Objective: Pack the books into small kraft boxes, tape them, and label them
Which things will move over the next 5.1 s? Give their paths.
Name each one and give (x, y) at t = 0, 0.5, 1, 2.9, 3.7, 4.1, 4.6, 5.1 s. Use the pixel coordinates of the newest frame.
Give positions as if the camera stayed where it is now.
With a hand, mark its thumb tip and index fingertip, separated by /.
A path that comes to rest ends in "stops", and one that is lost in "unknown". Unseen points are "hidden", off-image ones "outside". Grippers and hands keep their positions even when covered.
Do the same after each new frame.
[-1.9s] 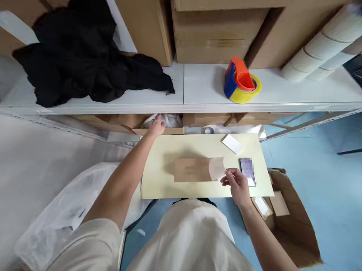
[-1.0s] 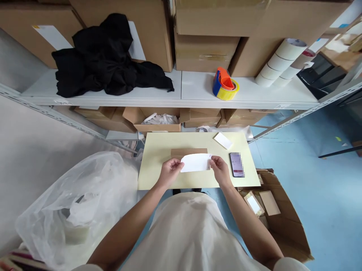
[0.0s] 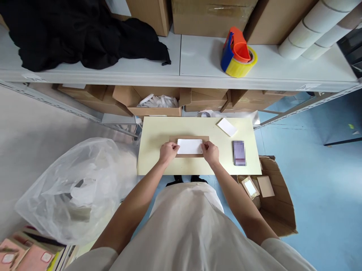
white adhesive label: (189, 146) (191, 145) (196, 140) (183, 145) (245, 184) (251, 188) stops
small flat kraft box: (189, 146) (189, 146) (189, 146) (185, 147) (251, 186) stops
left hand: (179, 147)/(179, 149) (180, 148)/(180, 142) (185, 153)/(186, 140) (176, 146)/(173, 141) (293, 190)/(287, 180) (291, 187)/(292, 177) (207, 160)/(207, 154) (131, 190)/(130, 181)
right hand: (203, 145)/(202, 147) (197, 148)/(198, 140) (190, 154)/(199, 140) (207, 156)/(207, 154) (315, 231)/(307, 224) (304, 214)/(300, 208) (243, 162)/(239, 159) (150, 179)/(150, 175)

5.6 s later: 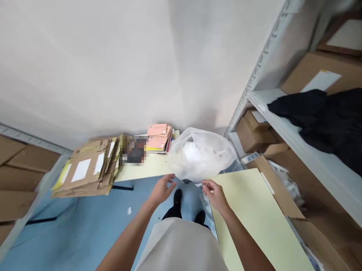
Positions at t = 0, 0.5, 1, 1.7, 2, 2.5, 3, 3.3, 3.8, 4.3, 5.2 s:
small pink picture book: (157, 129) (157, 129) (157, 130) (147, 132) (153, 138) (188, 175) (242, 243) (262, 260) (275, 252) (281, 256) outside
left hand: (177, 182)/(177, 176) (144, 152)/(144, 148) (151, 137)/(152, 130) (136, 137)/(141, 138) (140, 141)/(142, 148) (175, 172)/(178, 173) (224, 230)/(224, 225) (241, 244)/(239, 238) (254, 229)/(254, 229) (259, 230)/(259, 232) (275, 252)/(269, 252)
right hand: (204, 186)/(201, 184) (165, 153)/(166, 149) (160, 136)/(163, 131) (150, 128)/(154, 126) (157, 132)/(164, 130) (203, 174)/(201, 176) (285, 270)/(273, 256) outside outside outside/(315, 265) outside

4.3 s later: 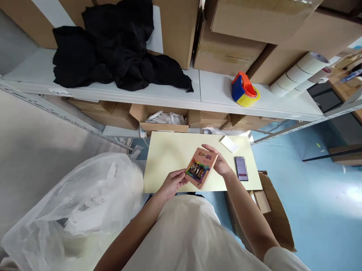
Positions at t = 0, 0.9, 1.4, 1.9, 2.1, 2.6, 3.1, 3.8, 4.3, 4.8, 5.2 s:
small pink picture book: (200, 167) (209, 161) (213, 165) (210, 169) (208, 162) (207, 163) (203, 161) (185, 162) (165, 148) (159, 143) (160, 142)
left hand: (186, 174)/(189, 171) (198, 170)/(199, 170) (199, 172)/(200, 173) (205, 176)/(206, 171) (194, 172)/(199, 171) (197, 175)/(195, 173) (196, 176)/(194, 171) (180, 172)/(175, 162) (162, 152)/(161, 152) (156, 147)/(156, 146) (157, 148)/(156, 145)
right hand: (208, 159)/(205, 150) (219, 152)/(216, 149) (224, 157)/(220, 148) (220, 157)/(218, 154) (220, 155)/(218, 154) (220, 150)/(216, 147) (218, 168)/(212, 158) (195, 164)/(193, 161) (172, 149)/(172, 149) (167, 146)/(165, 143) (169, 148)/(170, 145)

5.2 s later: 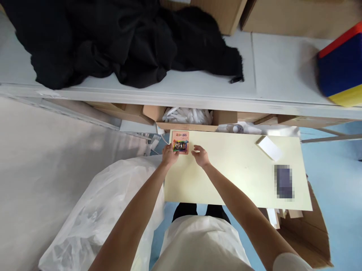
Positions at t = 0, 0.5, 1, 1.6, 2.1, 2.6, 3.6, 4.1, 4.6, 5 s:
orange and blue tape dispenser with yellow tape: (342, 66) (342, 66) (333, 70) (287, 175) (263, 171) (261, 169) stops
white foam wrapping sheet: hidden hidden hidden hidden hidden hidden hidden hidden (113, 239) (91, 270)
left hand: (177, 151)/(175, 146) (331, 140)/(317, 125) (345, 73)/(327, 60) (291, 191)/(276, 173) (266, 183)/(254, 169) (262, 182)/(252, 167) (236, 210)/(228, 197) outside/(139, 260) (114, 237)/(116, 230) (94, 257)/(96, 247)
right hand: (191, 152)/(192, 147) outside outside/(355, 71) (298, 192)/(298, 179) (269, 182)/(270, 174) (266, 178)/(269, 170) (258, 196)/(252, 188) (171, 229)/(166, 223) (123, 239)/(108, 243) outside

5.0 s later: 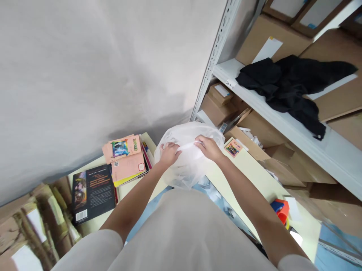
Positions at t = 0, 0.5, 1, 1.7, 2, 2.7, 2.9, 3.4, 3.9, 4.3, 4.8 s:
white foam wrapping sheet: (188, 153) (213, 147) (226, 173) (252, 166) (254, 160) (239, 176) (234, 175) (240, 177) (235, 183) (237, 177) (237, 177)
left hand: (181, 152)/(181, 149) (188, 147)/(183, 136) (202, 140)/(205, 139) (222, 141)/(214, 132) (225, 138)/(218, 134) (218, 157)/(215, 151) (228, 161)/(226, 148) (232, 178)/(233, 165) (226, 188)/(222, 170) (238, 163)/(231, 154) (233, 151)/(230, 151)
right hand: (195, 143)/(195, 144) (238, 126)/(239, 119) (245, 166)/(239, 165) (292, 181)/(299, 177) (293, 188)/(300, 186) (263, 194)/(259, 187) (258, 193)/(254, 185) (247, 197)/(253, 188) (242, 205)/(249, 196) (241, 172)/(245, 168) (238, 156)/(236, 155)

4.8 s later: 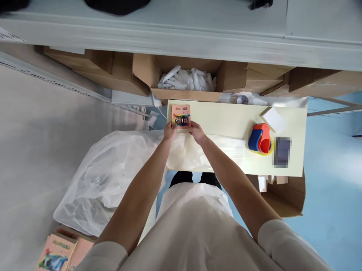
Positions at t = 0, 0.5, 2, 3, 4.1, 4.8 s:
small pink picture book: (181, 116) (221, 144) (231, 150) (238, 145) (222, 145) (233, 143)
white foam wrapping sheet: (198, 153) (198, 153) (202, 149) (203, 146) (198, 147) (208, 148)
left hand: (179, 123)/(178, 124) (211, 156)/(210, 148) (229, 167)/(229, 153) (248, 161)/(245, 155) (217, 155)/(214, 148) (237, 155)/(233, 150)
right hand: (186, 127)/(186, 123) (229, 154)/(227, 152) (239, 155)/(242, 155) (241, 156)/(243, 152) (228, 157)/(230, 150) (234, 158)/(233, 152)

